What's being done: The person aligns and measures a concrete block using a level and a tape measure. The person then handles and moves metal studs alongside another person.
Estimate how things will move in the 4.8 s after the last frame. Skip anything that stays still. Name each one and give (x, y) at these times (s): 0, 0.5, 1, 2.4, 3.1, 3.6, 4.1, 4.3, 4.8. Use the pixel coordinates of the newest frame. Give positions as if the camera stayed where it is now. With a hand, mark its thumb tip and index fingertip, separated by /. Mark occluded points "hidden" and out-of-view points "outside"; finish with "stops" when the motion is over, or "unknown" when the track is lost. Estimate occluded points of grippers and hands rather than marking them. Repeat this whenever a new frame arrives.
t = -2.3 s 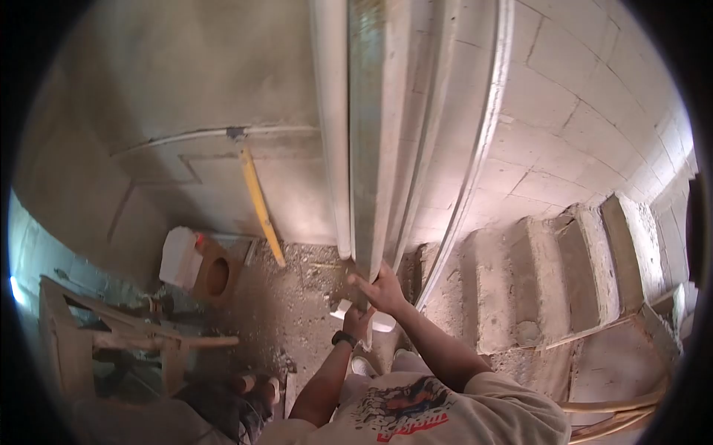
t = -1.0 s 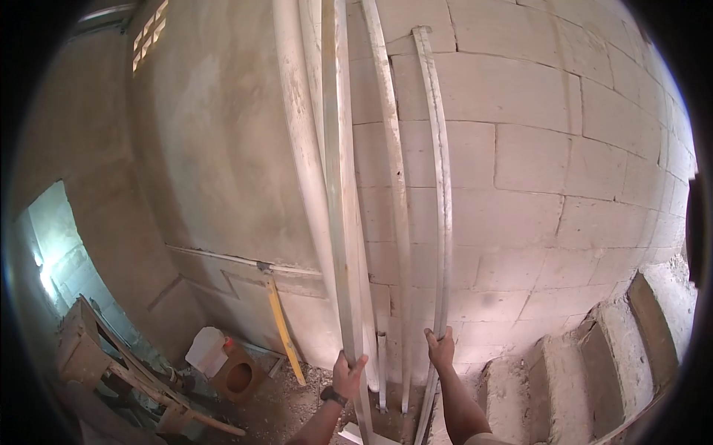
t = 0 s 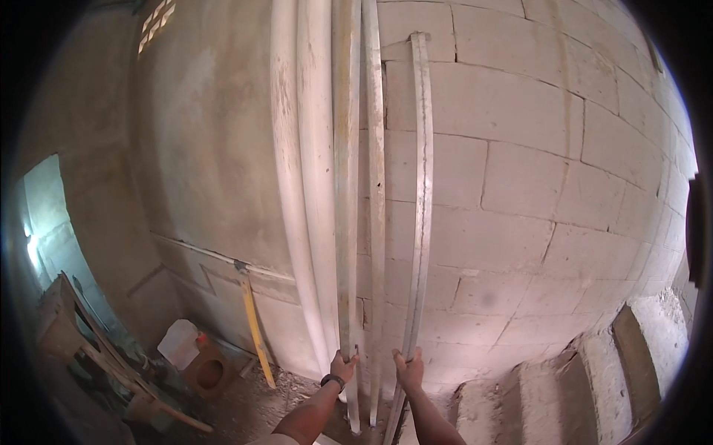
long rust-stained metal stud: (346, 200) (345, 203) (342, 216) (316, 389) stops
straight silver metal stud: (423, 211) (425, 208) (426, 219) (292, 396) (234, 396) (221, 389) (190, 355) (184, 349) (166, 337)
left hand: (359, 356)/(348, 352) (356, 362)/(344, 360) (356, 363)/(332, 356) outside/(294, 424) (222, 397)/(219, 383) (228, 386)/(237, 392) (223, 373)/(221, 382) (209, 363)/(204, 371) (185, 353)/(179, 358)
right hand: (395, 353)/(407, 354) (395, 354)/(408, 354) (395, 353)/(410, 351) (380, 349)/(379, 347) (376, 410)/(379, 412) (313, 420)/(304, 423) (238, 388)/(247, 392) (241, 402)/(251, 392) (215, 387)/(222, 385)

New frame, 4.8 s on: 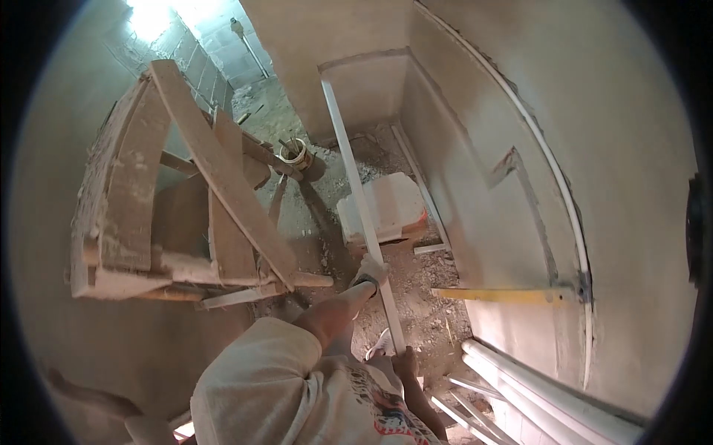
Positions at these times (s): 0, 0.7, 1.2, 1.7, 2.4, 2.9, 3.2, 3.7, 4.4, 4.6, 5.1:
straight silver metal stud: (374, 250) (364, 212) (364, 208) (363, 208) (363, 206) (367, 224) (369, 223) (369, 219) (494, 304) (537, 388) outside
left hand: (386, 266)/(369, 257) (369, 208)/(350, 189) (370, 203)/(349, 184) (368, 200)/(346, 179) (368, 201)/(346, 179) (369, 200)/(348, 180) (369, 200)/(348, 179) (371, 201)/(348, 178) (509, 249)/(524, 211) (564, 418)/(602, 377) unknown
right hand: (394, 356)/(404, 351) (392, 330)/(401, 326) (389, 324)/(398, 320) (388, 325)/(399, 321) (390, 325)/(402, 320) (389, 318)/(399, 317) (388, 305)/(395, 303) (390, 308)/(398, 303) (459, 385)/(474, 384) (478, 423)/(488, 427) outside

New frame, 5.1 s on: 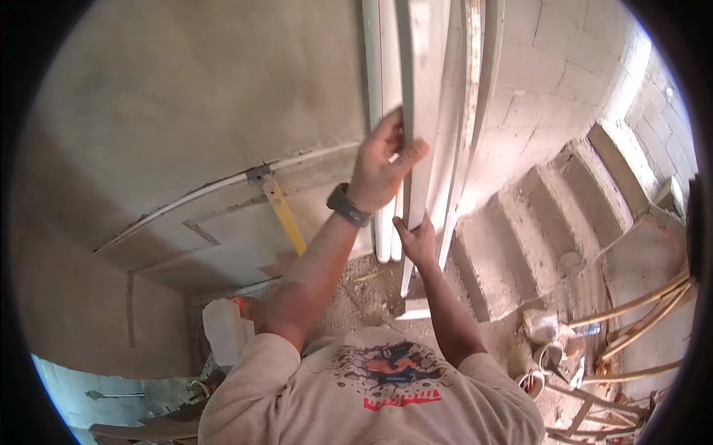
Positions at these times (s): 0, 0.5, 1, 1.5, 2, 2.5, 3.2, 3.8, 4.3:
straight silver metal stud: (421, 139) (422, 113) (424, 113) (444, 118) (398, 210) stops
L-shaped metal stud frame: (239, 290) (239, 290) (239, 290) (239, 290) (239, 290) (239, 290) (239, 290) (245, 295) (213, 287)
left hand: (424, 147)/(408, 106) (418, 175)/(412, 155) (421, 180)/(415, 161) (421, 193)/(410, 177) (334, 291)/(323, 289) (268, 327)/(261, 327) (225, 314)/(214, 314) (227, 315)/(217, 318) (219, 316)/(209, 315)
right hand: (397, 219)/(409, 210) (390, 234)/(405, 225) (399, 232)/(412, 225) (403, 239)/(419, 230) (410, 282)/(418, 284) (337, 300)/(346, 299) (292, 306)/(297, 307) (286, 291)/(291, 293) (247, 273)/(251, 277)

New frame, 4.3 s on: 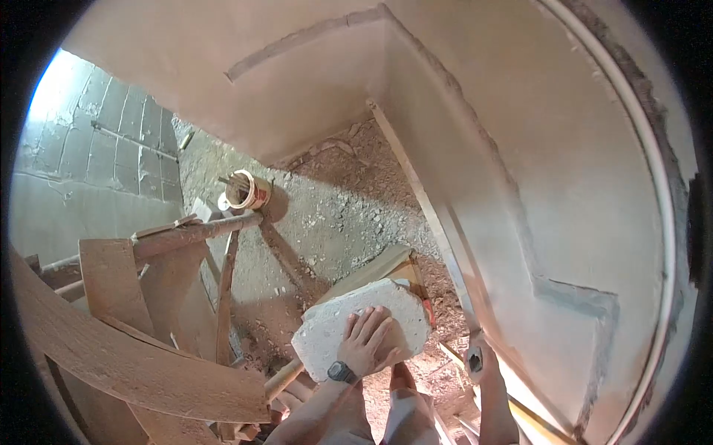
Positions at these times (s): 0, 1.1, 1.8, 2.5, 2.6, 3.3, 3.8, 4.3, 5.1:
L-shaped metal stud frame: (437, 228) (458, 291) (456, 261) (447, 267) (441, 274) (381, 304) (347, 326) (335, 342) (333, 339)
left hand: (395, 348)/(389, 319) (477, 241)/(460, 240) (484, 222)/(457, 219) (482, 217)/(451, 209) (479, 221)/(449, 213) (400, 255)/(380, 252) (354, 282)/(338, 281) (366, 327)/(353, 305) (420, 433)/(436, 426)
right hand: (480, 339)/(474, 343) (496, 430)/(484, 423) (513, 390)/(526, 380) (563, 374)/(569, 359) (574, 384)/(575, 362) (579, 380)/(541, 393) (548, 392)/(506, 403) (517, 432)/(488, 418) (432, 443)/(439, 427)

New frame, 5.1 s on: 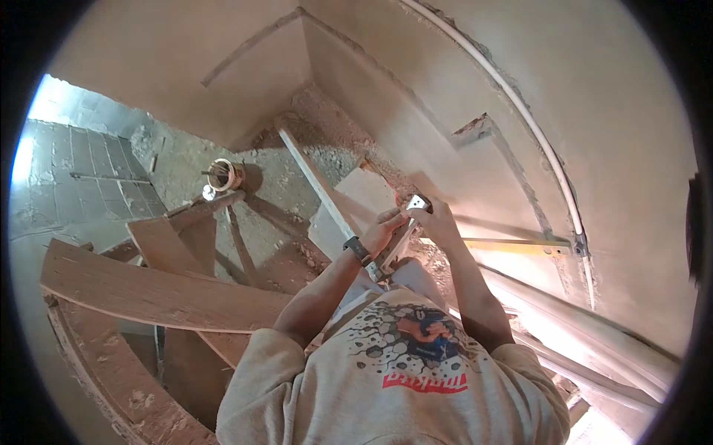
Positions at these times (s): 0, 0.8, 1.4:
L-shaped metal stud frame: (334, 211) (319, 207) (320, 209)
left hand: (405, 214)/(414, 214) (405, 231)/(402, 227) (384, 231)/(370, 211)
right hand: (412, 210)/(413, 206) (411, 226)/(409, 213) (392, 234)/(396, 213)

